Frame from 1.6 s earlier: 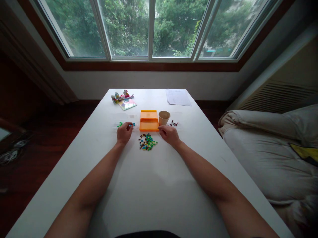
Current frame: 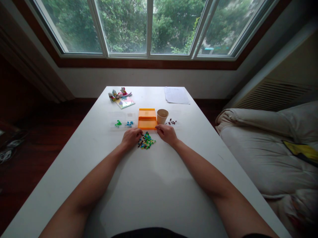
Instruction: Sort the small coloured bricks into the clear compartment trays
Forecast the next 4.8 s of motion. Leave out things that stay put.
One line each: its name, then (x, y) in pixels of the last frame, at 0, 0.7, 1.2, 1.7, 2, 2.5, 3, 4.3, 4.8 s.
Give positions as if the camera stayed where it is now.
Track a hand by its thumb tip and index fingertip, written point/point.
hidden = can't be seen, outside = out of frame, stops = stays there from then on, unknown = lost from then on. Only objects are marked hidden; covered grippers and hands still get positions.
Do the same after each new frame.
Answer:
small green brick: hidden hidden hidden (142, 134) (141, 134) (120, 122) hidden hidden hidden
small dark brown brick: hidden hidden hidden hidden hidden (152, 134) (153, 134) (170, 120) hidden
left hand: (140, 135)/(143, 134) (141, 136)/(143, 135) (142, 136)/(143, 134) (142, 135)/(143, 134) (141, 134)/(143, 133) (121, 122)/(121, 121) (120, 123)/(122, 122) (135, 129)/(137, 129) (140, 134)/(143, 133)
right hand: (158, 130)/(155, 129) (158, 129)/(155, 128) (158, 130)/(155, 129) (153, 135)/(148, 132) (152, 136)/(149, 133) (154, 135)/(152, 135) (154, 136)/(153, 135) (173, 118)/(171, 120) (156, 130)/(155, 131)

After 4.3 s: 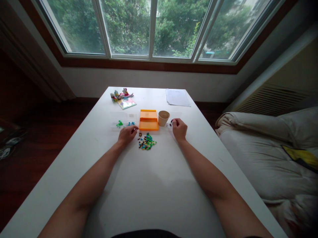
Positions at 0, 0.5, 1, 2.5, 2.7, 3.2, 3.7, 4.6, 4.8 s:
small green brick: hidden hidden (144, 135) (120, 122) hidden hidden hidden hidden hidden
small blue brick: hidden hidden hidden hidden hidden hidden (142, 137) (132, 124) hidden
left hand: (137, 130)/(138, 129) (142, 135)/(144, 134) (143, 135)/(146, 135) (120, 122)/(120, 122) (118, 123)/(117, 122) (139, 132)/(140, 132) (141, 139)/(144, 138) (131, 125)/(131, 124) (128, 124)/(128, 123)
right hand: (175, 120)/(172, 121) (157, 131)/(156, 132) stops

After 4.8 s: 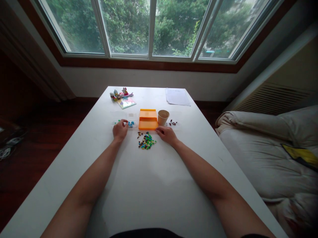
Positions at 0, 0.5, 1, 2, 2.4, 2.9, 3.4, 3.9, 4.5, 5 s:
small blue brick: hidden hidden hidden (139, 136) (141, 136) (135, 125) hidden hidden hidden hidden
left hand: (128, 124)/(128, 123) (138, 131)/(138, 131) (140, 144)/(141, 139) (139, 138)/(140, 138) (141, 137)/(141, 136) (135, 126)/(136, 125) (127, 122)/(128, 121) (135, 129)/(136, 129) (139, 134)/(141, 134) (148, 138)/(148, 135)
right hand: (157, 131)/(156, 132) (157, 131)/(156, 132) (157, 131)/(156, 132) (157, 131)/(156, 132) (157, 131)/(156, 132) (157, 131)/(156, 132) (156, 132)/(155, 133) (152, 136)/(145, 133) (153, 135)/(148, 133) (156, 131)/(153, 132)

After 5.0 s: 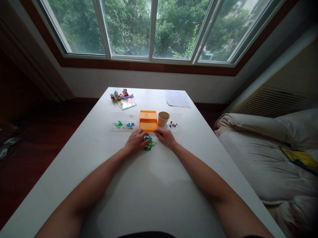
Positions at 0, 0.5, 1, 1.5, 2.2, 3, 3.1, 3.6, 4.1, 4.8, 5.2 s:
left hand: (149, 140)/(148, 137) (156, 146)/(154, 136) (157, 147)/(155, 136) (159, 144)/(156, 139) (159, 146)/(158, 137) (159, 144)/(157, 136) (159, 144)/(157, 135) (159, 147)/(160, 136) (159, 150)/(164, 143) (156, 150)/(162, 143) (162, 147)/(161, 139)
right hand: (156, 133)/(153, 133) (158, 131)/(155, 131) (159, 131)/(156, 131) (160, 131)/(157, 130) (164, 128)/(161, 127) stops

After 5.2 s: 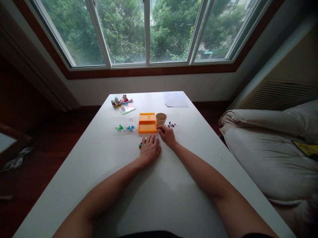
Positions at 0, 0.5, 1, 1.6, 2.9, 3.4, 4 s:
left hand: (160, 147)/(159, 139) (157, 146)/(158, 146) (157, 147)/(154, 139) (157, 147)/(153, 138) (157, 143)/(156, 135) (157, 145)/(157, 136) (153, 147)/(160, 143)

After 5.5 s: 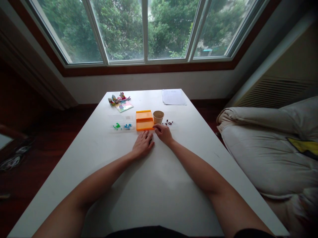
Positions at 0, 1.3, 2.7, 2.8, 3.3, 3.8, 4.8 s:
left hand: (154, 142)/(153, 134) (151, 144)/(156, 143) (145, 138)/(145, 133) (145, 138)/(145, 132) (144, 139)/(148, 138) (145, 138)/(147, 135) (146, 141)/(147, 140)
right hand: (156, 128)/(153, 128) (157, 127)/(154, 126) (149, 135)/(149, 133) (149, 136)/(149, 133) (152, 133)/(151, 133) (152, 133)/(152, 133) (154, 133)/(152, 133)

